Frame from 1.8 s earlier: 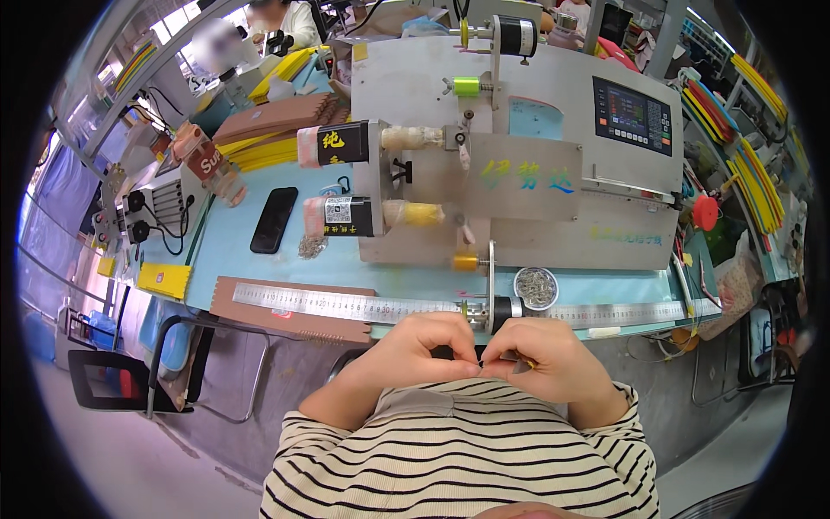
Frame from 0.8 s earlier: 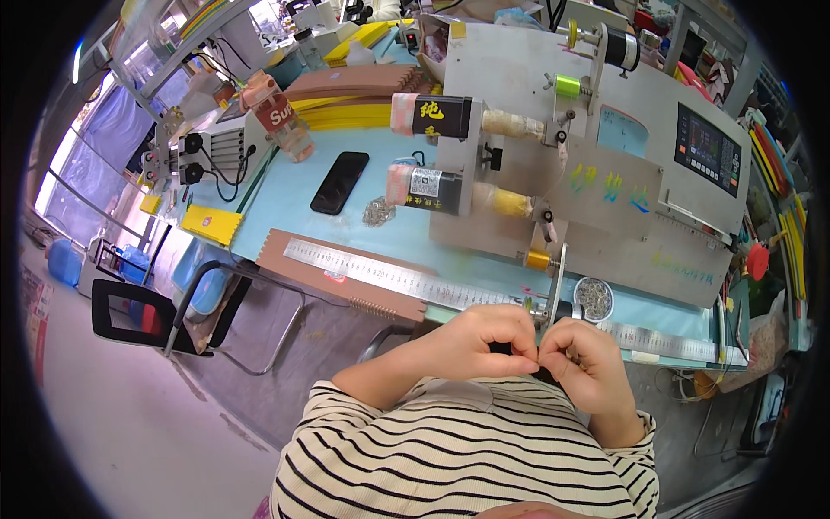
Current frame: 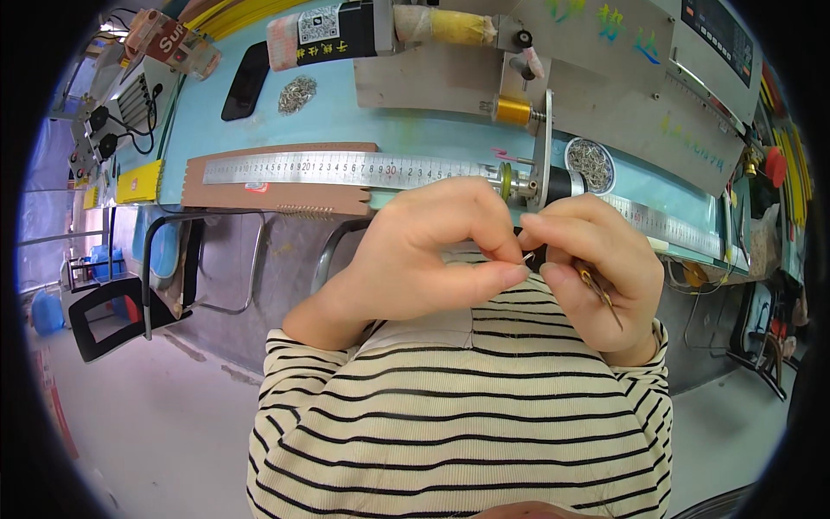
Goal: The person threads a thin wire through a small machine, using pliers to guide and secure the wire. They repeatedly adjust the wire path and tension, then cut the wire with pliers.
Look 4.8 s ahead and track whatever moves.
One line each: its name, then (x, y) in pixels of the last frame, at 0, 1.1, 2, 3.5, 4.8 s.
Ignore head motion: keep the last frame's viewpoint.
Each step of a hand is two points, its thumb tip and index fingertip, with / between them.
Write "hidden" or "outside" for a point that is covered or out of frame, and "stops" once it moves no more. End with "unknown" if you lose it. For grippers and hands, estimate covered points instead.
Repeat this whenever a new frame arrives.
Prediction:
yellow-handled thread snips: (594, 284) (590, 263) (604, 276) (594, 237) (285, 183)
small silver fishing hook: (525, 258) (531, 248) (533, 244) hidden (279, 205)
left hand: (514, 276)/(503, 261) (522, 267)/(521, 253) (521, 264)/(519, 246) (428, 243)/(424, 237) (279, 214)/(276, 213)
right hand: (556, 270)/(519, 232) (533, 278)/(530, 228) (543, 256)/(527, 219) (512, 245)/(489, 165) (281, 194)/(275, 185)

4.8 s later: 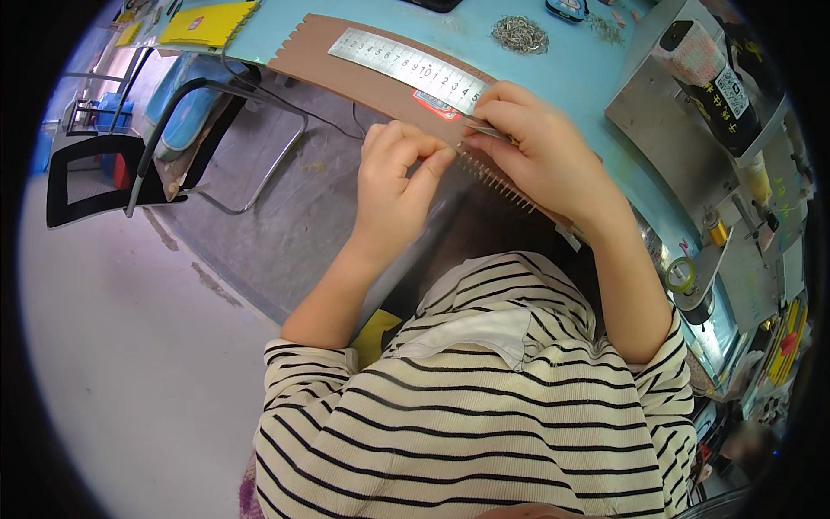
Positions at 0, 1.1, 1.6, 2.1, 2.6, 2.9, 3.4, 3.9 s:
yellow-handled thread snips: (493, 131) (503, 167) (656, 250) (718, 300) (732, 307) (731, 306) (734, 309) (769, 331)
left hand: (445, 158)/(441, 155) (443, 162)/(440, 156) (436, 128)/(443, 138) (580, 175)/(576, 194) (631, 217)/(607, 226) (694, 276)/(691, 271) (737, 314)/(748, 314) (733, 330)/(745, 333)
right hand: (477, 140)/(474, 124) (510, 157)/(468, 137) (730, 304)/(735, 297) (714, 285)/(720, 277) (734, 288)/(735, 283) (732, 286)/(735, 281) (739, 292)/(734, 284) (768, 311)/(772, 302)

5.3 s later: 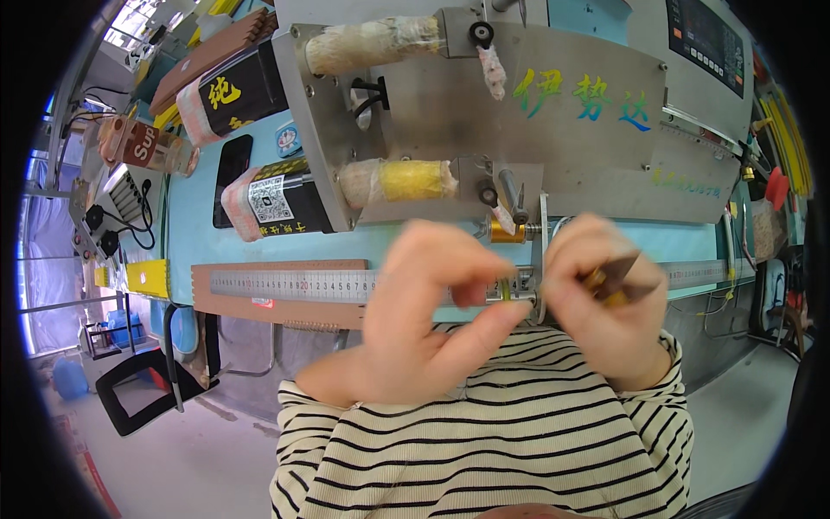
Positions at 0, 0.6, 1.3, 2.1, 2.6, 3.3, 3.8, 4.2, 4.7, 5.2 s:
yellow-handled thread snips: (610, 283) (604, 167) (551, 130) (538, 120) (580, 122) (543, 145) (541, 143) (540, 143) (614, 146) (564, 193)
yellow-taped spindle with clamp lever: (412, 179) (471, 188) (472, 187) (477, 189) (473, 175) (474, 178) (476, 181) (476, 182) (476, 177) (432, 182)
small silver fishing hook: hidden (514, 157) (491, 168) (492, 166) hidden hidden hidden hidden hidden hidden
left hand: (502, 285)/(496, 273) (448, 195)/(475, 146) (440, 207)/(463, 159) (465, 232)/(475, 161) (427, 176)/(449, 143) (447, 198)/(437, 178) (425, 180)/(443, 159) (421, 171)/(440, 145) (434, 180)/(472, 110) (371, 189)/(402, 148)
right hand: (541, 283)/(551, 278) (528, 174)/(538, 172) (509, 171)/(527, 175) (506, 171)/(524, 180) (522, 151)/(537, 177) (506, 160)/(529, 201) (502, 162)/(523, 200) (503, 159)/(528, 200) (537, 156)/(542, 158) (497, 168)/(524, 177)

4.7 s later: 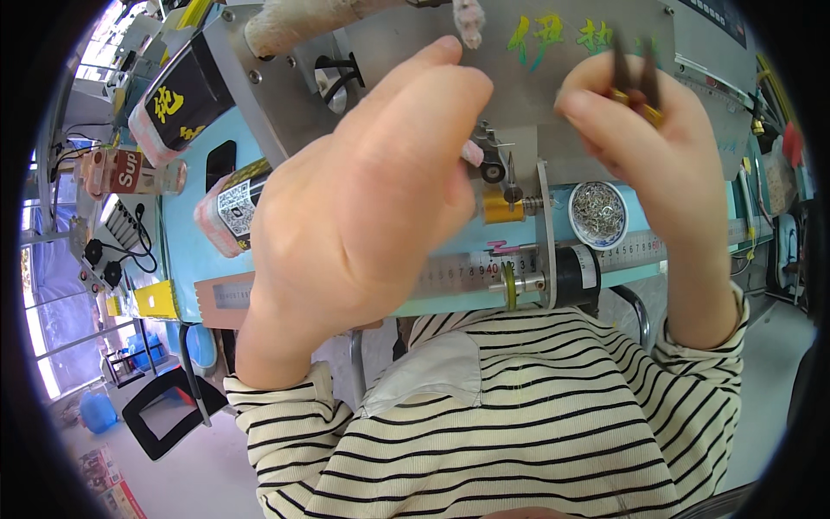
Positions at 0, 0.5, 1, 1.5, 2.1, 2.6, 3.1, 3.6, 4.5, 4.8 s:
yellow-handled thread snips: (635, 99) (584, 158) (558, 127) (558, 124) (551, 118) (660, 141) (516, 202) (615, 106) (527, 80) (505, 80)
yellow-taped spindle with clamp lever: (475, 149) (414, 162) (480, 152) (471, 148) (473, 151) (472, 148) (415, 158) (395, 163) stops
left hand: (424, 159)/(458, 65) (341, 183)/(361, 123) (454, 174)/(423, 160) (453, 179)/(420, 177) (414, 156)/(426, 134) (412, 133)/(436, 91) (402, 184)/(382, 144) (442, 236)/(434, 214) (465, 186)/(472, 180) (459, 188)/(463, 184)
right hand: (545, 116)/(551, 119) (498, 135)/(534, 143) (510, 122)/(535, 174) (503, 122)/(533, 170) (500, 124)/(530, 173) (580, 118)/(570, 96) (475, 174)/(482, 131) (538, 94)/(526, 94) (463, 116)/(436, 102) (447, 127)/(467, 117)

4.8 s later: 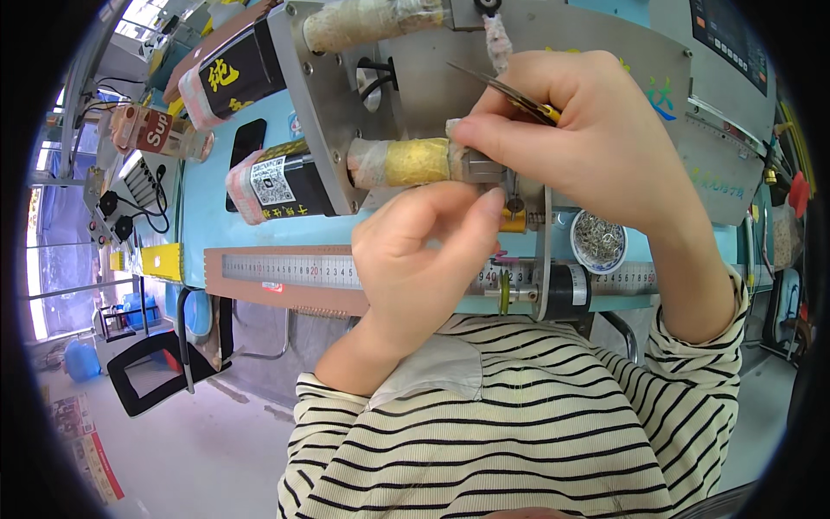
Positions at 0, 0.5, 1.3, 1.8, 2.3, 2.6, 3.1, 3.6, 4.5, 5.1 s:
yellow-handled thread snips: (525, 103) (530, 97) (536, 95) (539, 96) (531, 95) (598, 94) (596, 148) (561, 117) (569, 245) (574, 188)
yellow-taped spindle with clamp lever: (420, 160) (417, 161) (416, 162) (418, 163) (417, 164) (424, 162) (439, 160) (439, 160) (450, 163) (421, 155)
left hand: (472, 194)/(475, 191) (484, 194)/(480, 196) (476, 190)/(482, 185) (483, 190)/(482, 193) (489, 191)/(477, 197) (412, 193)/(398, 154) (403, 177)/(414, 155) (408, 179)/(413, 150) (391, 177)/(453, 124) (328, 175)/(388, 123)
right hand: (468, 138)/(487, 131) (467, 134)/(479, 135) (467, 131)/(480, 136) (471, 132)/(479, 135) (465, 133)/(489, 141) (516, 97)/(506, 79) (543, 149)/(542, 174) (521, 144)/(533, 176) (509, 195)/(522, 157) (499, 193)/(533, 153)

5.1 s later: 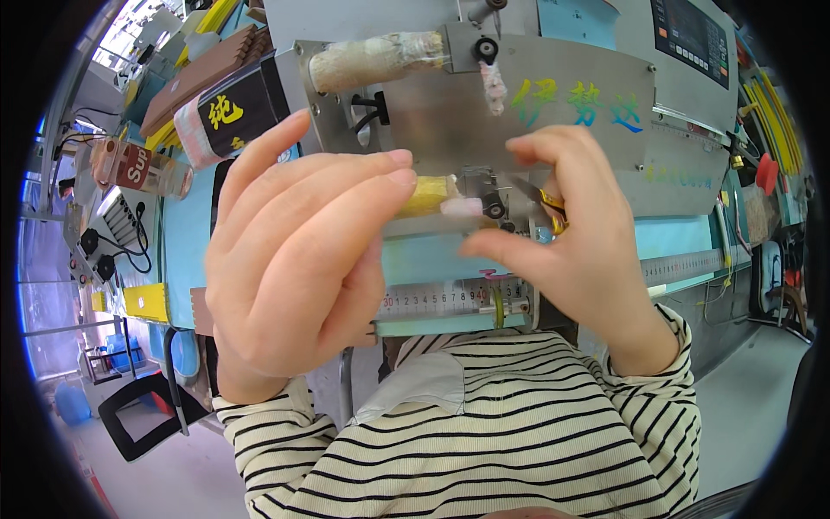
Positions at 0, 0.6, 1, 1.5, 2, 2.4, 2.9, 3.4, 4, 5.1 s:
yellow-handled thread snips: (551, 208) (581, 208) (579, 195) (576, 184) (607, 245) (634, 258) (629, 231) (652, 230) (650, 182) (560, 34)
yellow-taped spindle with clamp lever: (425, 195) (444, 191) (439, 191) (446, 193) (436, 194) (428, 196) (419, 197) stops
left hand: (337, 215)/(400, 169) (385, 219)/(414, 164) (396, 217)/(411, 192) (398, 217)/(414, 195) (488, 235)/(506, 198) (422, 256)/(440, 226) (468, 356)/(490, 353) (542, 319)/(561, 283) (464, 157)/(500, 94) (424, 104)/(428, 54)
right hand: (484, 219)/(513, 180) (531, 205)/(535, 198) (518, 195)/(521, 192) (527, 193)/(527, 192) (557, 280)/(562, 266) (592, 276)/(600, 252) (597, 240)/(601, 226) (626, 237)/(620, 235) (572, 192)/(578, 178) (511, 64)/(519, 65)

